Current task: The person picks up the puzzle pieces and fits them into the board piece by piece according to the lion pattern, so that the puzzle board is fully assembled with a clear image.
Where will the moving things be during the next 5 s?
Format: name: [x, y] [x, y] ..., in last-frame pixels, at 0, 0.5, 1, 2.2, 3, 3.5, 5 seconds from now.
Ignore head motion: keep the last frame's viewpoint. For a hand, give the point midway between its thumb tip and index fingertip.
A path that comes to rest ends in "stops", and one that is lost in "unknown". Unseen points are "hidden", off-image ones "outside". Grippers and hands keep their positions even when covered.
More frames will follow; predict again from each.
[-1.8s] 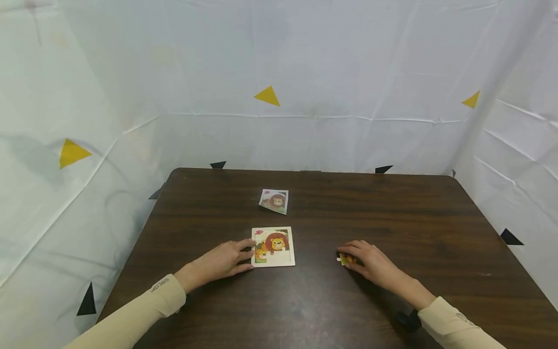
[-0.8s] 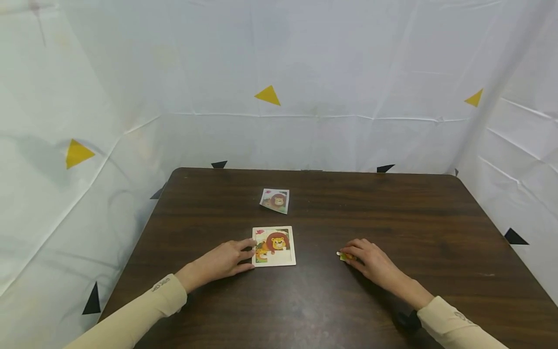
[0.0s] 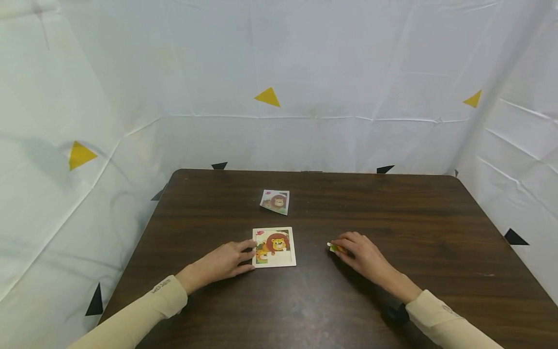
yellow-orange puzzle piece: [334, 248] [324, 242] [311, 240] [293, 238] [278, 245] [275, 249] [272, 257]
right hand: [334, 246] [324, 242] [311, 240] [294, 240] [282, 246] [279, 249] [275, 260]

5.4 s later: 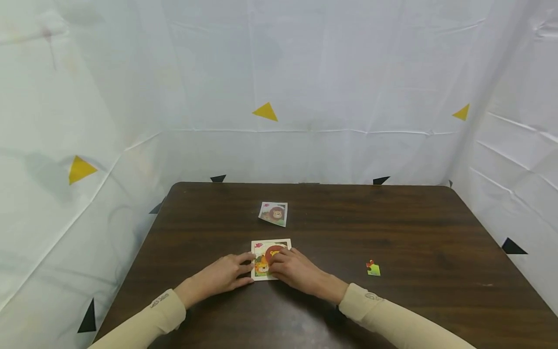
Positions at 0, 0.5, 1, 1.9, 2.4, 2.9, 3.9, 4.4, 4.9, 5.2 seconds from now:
green and red puzzle piece: [372, 269] [372, 269] [372, 269] [372, 269] [372, 268] [370, 268] [368, 268] [366, 269] [364, 260] [352, 257]
right hand: [272, 271] [273, 272] [272, 273] [342, 237] [369, 262] [369, 266] [364, 267] [363, 267] [360, 257] [350, 254]

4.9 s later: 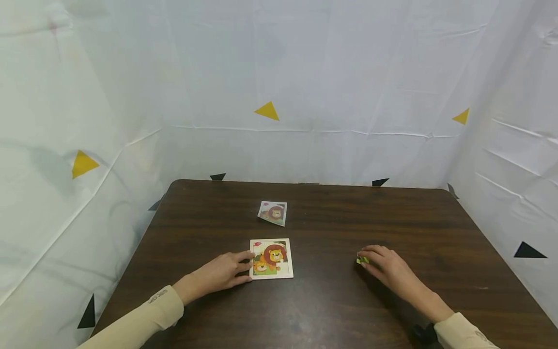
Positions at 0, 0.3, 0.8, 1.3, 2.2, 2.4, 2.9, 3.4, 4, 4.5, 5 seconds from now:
green and red puzzle piece: [362, 260] [351, 257] [338, 255] [328, 255] [304, 257] [300, 257] [296, 258] [292, 259] [289, 260] [288, 262] [287, 264]
right hand: [359, 258] [348, 254] [335, 253] [326, 256] [305, 256] [302, 256] [297, 257] [293, 258] [290, 260] [288, 262] [287, 264]

